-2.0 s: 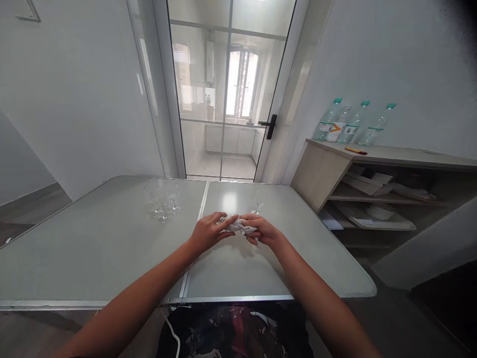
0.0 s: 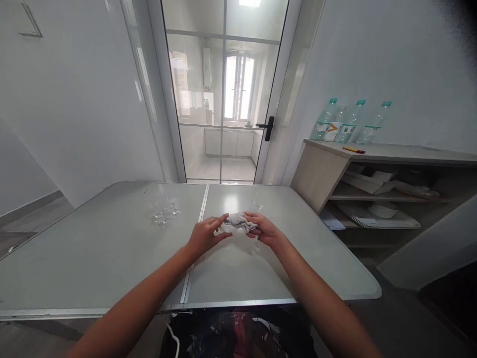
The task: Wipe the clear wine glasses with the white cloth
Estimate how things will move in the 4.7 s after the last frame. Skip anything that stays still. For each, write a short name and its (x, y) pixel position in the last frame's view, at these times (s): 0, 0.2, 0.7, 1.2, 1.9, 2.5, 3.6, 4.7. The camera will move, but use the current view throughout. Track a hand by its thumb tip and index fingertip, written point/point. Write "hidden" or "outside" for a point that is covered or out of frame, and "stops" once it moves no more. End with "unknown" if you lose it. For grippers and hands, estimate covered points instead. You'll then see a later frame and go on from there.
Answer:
white cloth: (240, 224) (240, 221) (221, 222) (236, 217) (237, 210) (235, 220) stops
left hand: (230, 234)/(228, 215) (231, 233)/(228, 214) (221, 227)/(220, 220) (223, 229)/(223, 229) (228, 223)/(218, 227) (222, 234)/(222, 233) (224, 220)/(222, 215) (227, 227)/(224, 207)
right hand: (243, 218)/(241, 222) (243, 219)/(237, 220) (234, 228)/(223, 224) (237, 218)/(233, 217) (238, 215)/(234, 204) (236, 222)/(231, 222) (230, 224)/(230, 225) (236, 227)/(233, 226)

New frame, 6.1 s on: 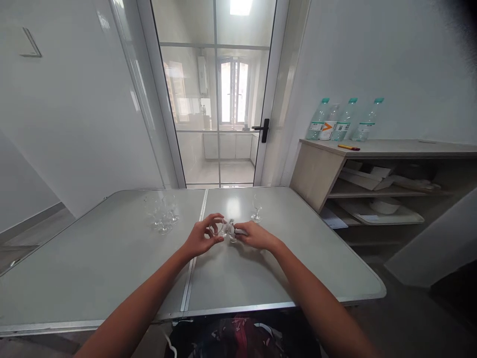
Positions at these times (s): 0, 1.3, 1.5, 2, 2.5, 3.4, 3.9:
white cloth: (233, 231) (229, 229) (245, 209) (244, 222) (245, 220) (247, 225) (256, 238)
clear wine glass: (220, 230) (214, 223) (213, 218) (217, 221) (219, 222) (217, 215) (219, 226)
left hand: (225, 238)/(224, 220) (219, 224)/(214, 212) (211, 219)/(206, 208) (221, 234)/(214, 215) (222, 234)/(213, 215) (219, 226)/(210, 209) (223, 226)/(215, 208)
right hand: (239, 236)/(233, 236) (229, 234)/(229, 235) (242, 214)/(242, 217) (239, 214)/(242, 220) (247, 209)/(246, 204) (244, 210)/(245, 220) (230, 243)/(221, 233)

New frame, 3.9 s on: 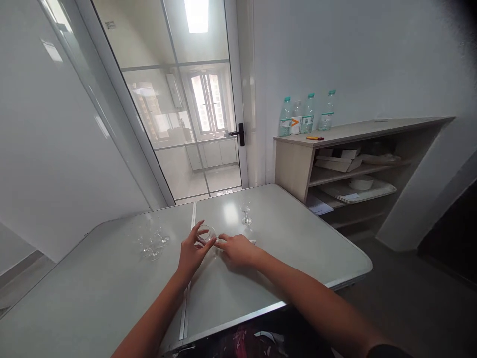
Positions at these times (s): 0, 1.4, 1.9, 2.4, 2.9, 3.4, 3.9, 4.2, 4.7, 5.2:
white cloth: (250, 242) (241, 246) (243, 245) (257, 234) (241, 241) (222, 248) (218, 241) (225, 229) (222, 232) (219, 236)
clear wine glass: (209, 239) (229, 214) (233, 213) stops
clear wine glass: (160, 232) hidden hidden (159, 230) (211, 240) (211, 243) (199, 228) (206, 230) (209, 235) (211, 238)
left hand: (214, 238)/(204, 221) (180, 227)/(167, 218) (170, 228)/(153, 223) (167, 229)/(165, 227) (208, 245)/(211, 243) (209, 234)/(213, 234) (200, 231)/(196, 227) (205, 236)/(201, 227) (210, 241)/(205, 229) (213, 243)/(207, 229)
right hand: (224, 253)/(214, 245) (238, 235)/(231, 226) (239, 234)/(234, 225) (233, 233)/(233, 235) (216, 245)/(214, 236) (215, 237)/(215, 227) (223, 245)/(216, 242) (229, 232)/(221, 226) (227, 237)/(218, 234) (224, 237)/(217, 232)

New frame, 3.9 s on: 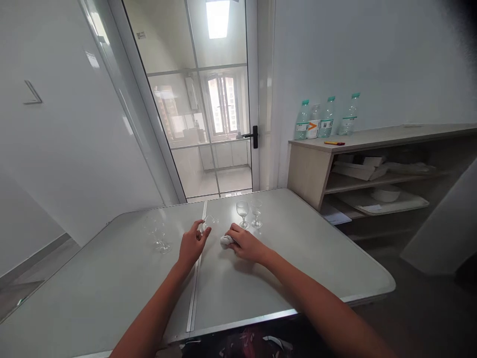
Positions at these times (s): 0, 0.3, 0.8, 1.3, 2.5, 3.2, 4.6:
white cloth: (227, 241) (235, 229) (232, 232) (229, 236) (235, 239) (234, 239) (229, 239)
clear wine glass: (209, 226) (216, 229) (218, 234) (220, 236) (223, 241) stops
left hand: (210, 229)/(206, 224) (215, 234)/(212, 225) (220, 239)/(215, 227) (223, 241)/(217, 227) (223, 250)/(221, 232) (224, 250)/(223, 233) (225, 247)/(224, 234)
right hand: (232, 244)/(226, 241) (239, 233)/(231, 226) (237, 238)/(228, 233) (233, 237)/(227, 231) (238, 246)/(228, 242) (237, 244)/(230, 240) (242, 247)/(230, 249)

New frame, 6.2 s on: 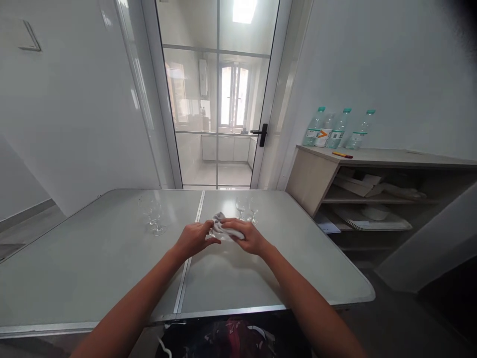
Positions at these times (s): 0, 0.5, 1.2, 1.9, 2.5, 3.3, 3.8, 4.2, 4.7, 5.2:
white cloth: (227, 228) (229, 224) (222, 220) (233, 211) (228, 232) (230, 225) (228, 225) (220, 246) (222, 238) (233, 231)
clear wine glass: (218, 233) (223, 234) (221, 227) (223, 221) (221, 231) (220, 236) (222, 224) (219, 225) (214, 225) (216, 229)
left hand: (220, 241)/(213, 227) (222, 247)/(211, 234) (220, 236)/(213, 243) (218, 226)/(204, 234) (225, 245)/(210, 247) (225, 230)/(218, 228) (221, 227)/(221, 223) (216, 225)/(219, 215) (215, 225)/(212, 212) (218, 236)/(213, 215)
right hand: (233, 236)/(222, 228) (231, 224)/(229, 227) (226, 236)/(218, 217) (232, 222)/(229, 208) (227, 228)/(221, 231) (237, 215)/(230, 218) (223, 229)/(225, 221) (224, 234)/(220, 234) (218, 237)/(219, 235) (226, 230)/(226, 228)

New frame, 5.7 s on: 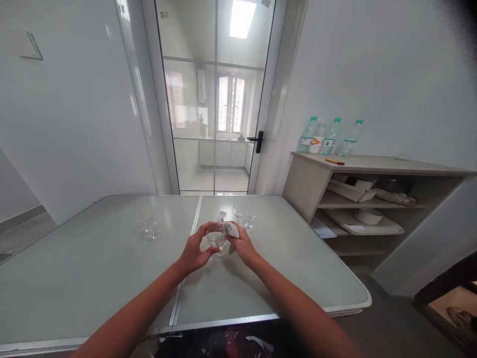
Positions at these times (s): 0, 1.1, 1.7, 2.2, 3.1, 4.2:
white cloth: (231, 231) (227, 234) (225, 236) (221, 255) (231, 229) (224, 258)
clear wine glass: (217, 238) (215, 230) (207, 229) (212, 229) (209, 225) (209, 230)
left hand: (220, 250)/(217, 226) (212, 233)/(212, 219) (213, 227)/(208, 221) (206, 233)/(214, 220) (207, 232)/(209, 217) (214, 231)/(209, 217)
right hand: (225, 240)/(223, 232) (221, 241)/(221, 236) (229, 248)/(220, 238) (225, 238)/(221, 246) (236, 222)/(233, 224) (225, 261)/(211, 247)

